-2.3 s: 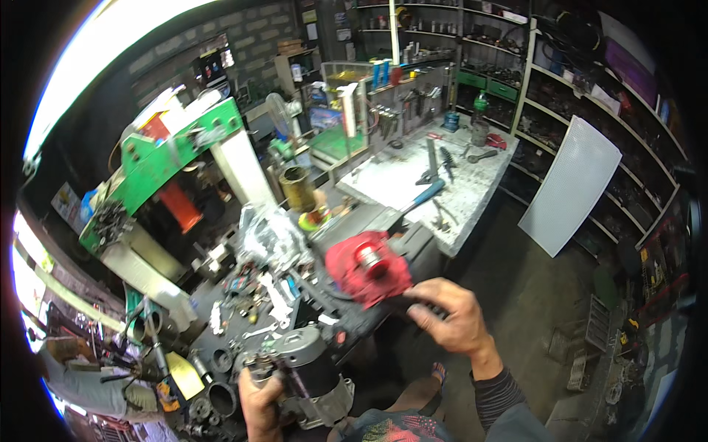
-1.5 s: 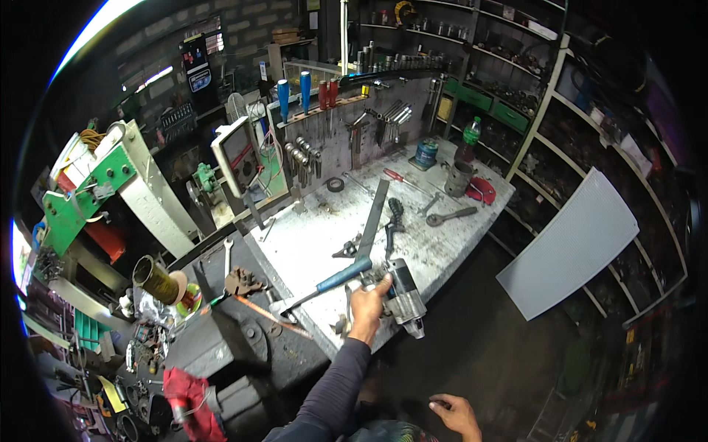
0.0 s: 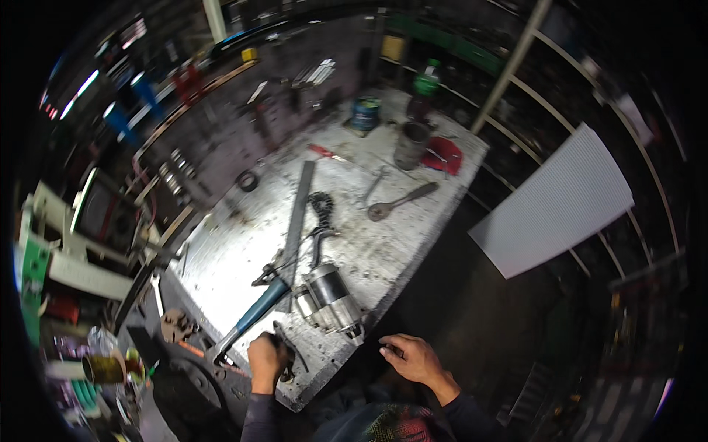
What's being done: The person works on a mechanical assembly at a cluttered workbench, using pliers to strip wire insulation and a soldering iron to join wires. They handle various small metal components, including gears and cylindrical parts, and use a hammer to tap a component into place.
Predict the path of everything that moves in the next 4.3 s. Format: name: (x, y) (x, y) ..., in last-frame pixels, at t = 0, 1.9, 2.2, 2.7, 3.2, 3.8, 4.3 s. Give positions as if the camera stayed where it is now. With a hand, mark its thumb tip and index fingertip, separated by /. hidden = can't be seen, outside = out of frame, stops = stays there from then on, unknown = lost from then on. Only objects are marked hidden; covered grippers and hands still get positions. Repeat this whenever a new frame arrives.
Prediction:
dark combination pliers: (288, 346) hidden hidden (545, 296) (546, 295) (542, 297) (541, 297)
left hand: (284, 342)/(273, 342) (560, 277)/(556, 275) (550, 261)/(548, 258) (546, 256)/(547, 255) stops
right hand: (384, 352)/(383, 343) (546, 326)/(544, 329) (544, 313)/(545, 314) (542, 295)/(540, 297) (544, 296)/(543, 297) (540, 297)/(538, 299) (540, 297)/(536, 299)

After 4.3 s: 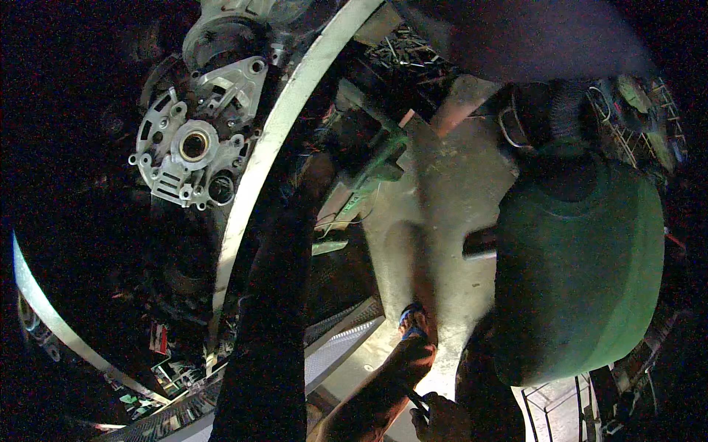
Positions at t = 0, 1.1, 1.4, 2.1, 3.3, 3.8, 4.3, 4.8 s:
dark combination pliers: (417, 401) (428, 389) (426, 389) (421, 389) (353, 272) (352, 280) (344, 285) outside
short blue wire: hidden (307, 159) (303, 174) (293, 222) hidden (338, 315) hidden hidden
left hand: (329, 161)/(326, 154) (281, 157)/(282, 153) (296, 128)/(298, 128) (302, 253)/(305, 249) (323, 345)/(331, 347) (325, 275)/(328, 271) (320, 279)/(321, 270) outside
right hand: (414, 412)/(424, 396) (430, 407)/(435, 399) (455, 402)/(461, 397) (418, 406)/(426, 396) (351, 289)/(368, 290) (338, 288)/(360, 286) (334, 289)/(359, 289) outside

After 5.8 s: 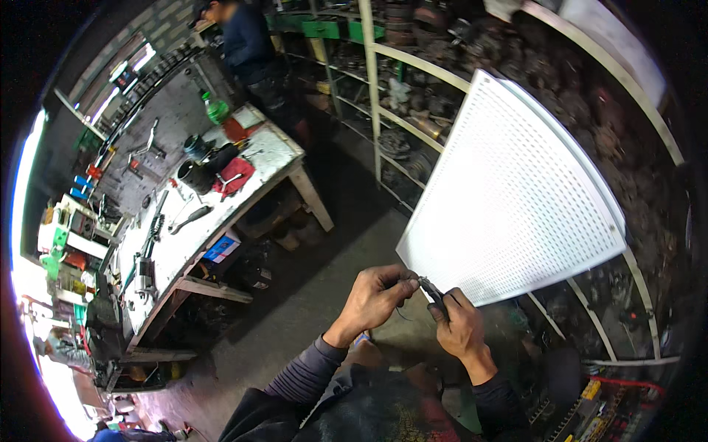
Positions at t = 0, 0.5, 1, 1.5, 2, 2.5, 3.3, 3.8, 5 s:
dark combination pliers: (433, 293) (359, 194) (320, 87) (284, 71) (238, 48) (157, 48) (139, 106) (126, 114) (135, 110)
left hand: (415, 282)/(415, 280) (332, 179)/(333, 183) (301, 81)/(291, 88) (270, 67)/(269, 72) (242, 43)/(239, 46) (163, 42)/(160, 46) (126, 105)/(126, 109) (114, 111)/(112, 116) (122, 106)/(121, 112)
right hand: (430, 309)/(440, 305) (357, 203)/(363, 200) (315, 87)/(325, 96) (283, 73)/(288, 76) (238, 48)/(241, 50) (187, 49)/(185, 53) (142, 93)/(140, 95) (144, 104)/(141, 109) (140, 99)/(137, 100)

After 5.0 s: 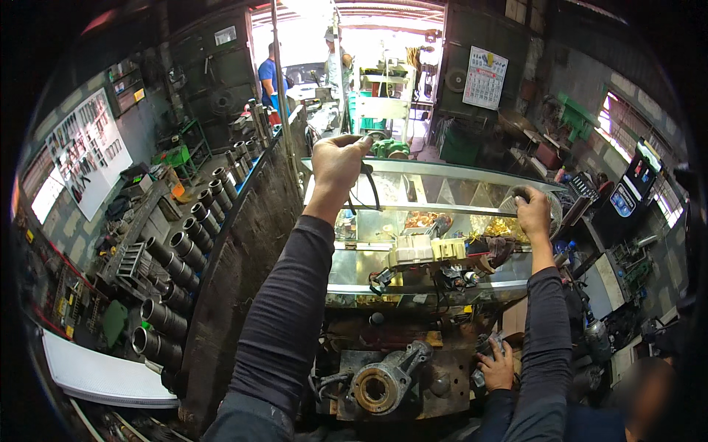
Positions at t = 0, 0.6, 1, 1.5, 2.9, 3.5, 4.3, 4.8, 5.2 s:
dark combination pliers: (364, 182) (372, 219) (260, 306) (141, 401) (112, 238) (147, 186) (167, 165) (172, 169) (175, 172)
short blue wire: hidden hidden hidden hidden (111, 246) (143, 193) (156, 182) (163, 175) (167, 172)
small brass terminal: hidden hidden hidden hidden (114, 239) (150, 187) (167, 168) (175, 168) (177, 163)
glass display case lid: (442, 177) (414, 193) (237, 277) (237, 277) hidden hidden hidden hidden hidden
left hand: (369, 139)/(367, 142) (370, 176)/(368, 180) outside (148, 421)/(145, 410) (114, 240)/(115, 239) (148, 187)/(149, 188) (166, 168)/(168, 168) (173, 168)/(175, 170) (174, 163)/(178, 164)
right hand: (518, 198)/(517, 189) (539, 271)/(546, 259) (509, 359)/(522, 341) (167, 429)/(157, 419) (113, 240)/(116, 239) (150, 186)/(151, 188) (166, 167)/(167, 170) (167, 175)/(171, 177) (166, 175)/(169, 178)

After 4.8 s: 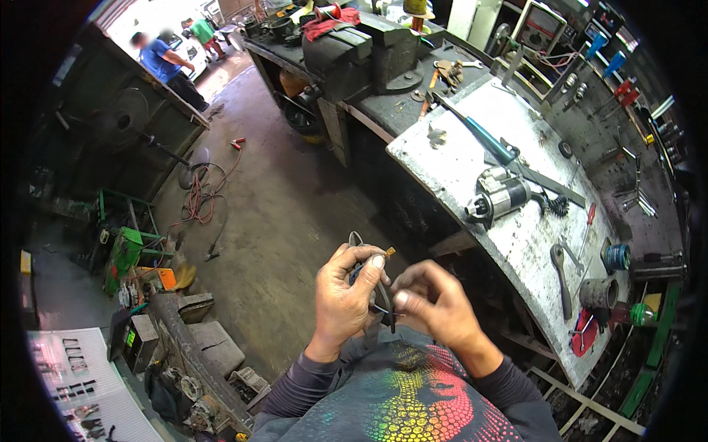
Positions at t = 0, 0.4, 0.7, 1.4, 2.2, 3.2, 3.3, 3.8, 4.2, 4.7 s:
dark combination pliers: (367, 265) (393, 259) (412, 263) (338, 214) (270, 91) (253, 86) (253, 86) (249, 86) (251, 86) (255, 93)
short blue wire: (379, 307) (371, 287) (352, 282) (264, 267) (240, 95) (222, 82) (222, 83) (231, 79) (231, 81) (229, 84)
small brass terminal: (389, 252) (358, 236) (311, 235) (244, 220) (245, 77) (240, 75) (240, 75) (237, 69) (241, 75) (242, 80)
left hand: (381, 261)/(386, 258) (346, 248)/(360, 236) (301, 251)/(318, 240) (236, 231)/(247, 224) (235, 81)/(244, 80) (225, 72)/(229, 71) (225, 72)/(230, 71) (231, 75)/(232, 71) stops
right hand: (393, 291)/(398, 281) (402, 294)/(379, 290) (433, 321)/(415, 318) (324, 256)/(333, 240) (277, 103)/(275, 83) (251, 97)/(256, 85) (251, 97)/(257, 85) (242, 98)/(250, 89) (246, 98)/(252, 90) (249, 107)/(256, 96)

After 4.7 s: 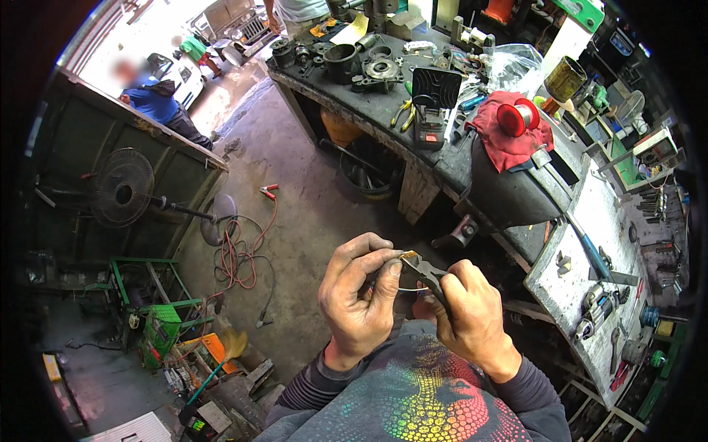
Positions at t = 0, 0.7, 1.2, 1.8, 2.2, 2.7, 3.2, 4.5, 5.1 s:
dark combination pliers: (428, 274) (430, 268) (428, 266) (427, 265) (426, 265) (417, 263) (411, 268) hidden hidden
short blue wire: (409, 290) (406, 285) (403, 294) (407, 273) (404, 273) (392, 279) (383, 288) (327, 84) hidden
small brass terminal: (409, 255) (409, 246) (409, 252) (413, 244) (410, 245) (399, 242) (391, 244) (340, 58) hidden
left hand: (397, 262)/(394, 250) (389, 255)/(392, 245) (390, 259)/(391, 251) (395, 255)/(393, 244) (393, 253)/(391, 242) (378, 250)/(379, 241) (369, 252)/(373, 245) (337, 58)/(341, 60) (369, 82)/(379, 78)
right hand: (428, 303)/(441, 290) (425, 295)/(440, 284) (430, 291)/(443, 272) (429, 293)/(442, 272) (427, 296)/(440, 281) (418, 295)/(427, 281) (407, 295)/(420, 289) (376, 95)/(378, 90) (421, 119)/(428, 113)

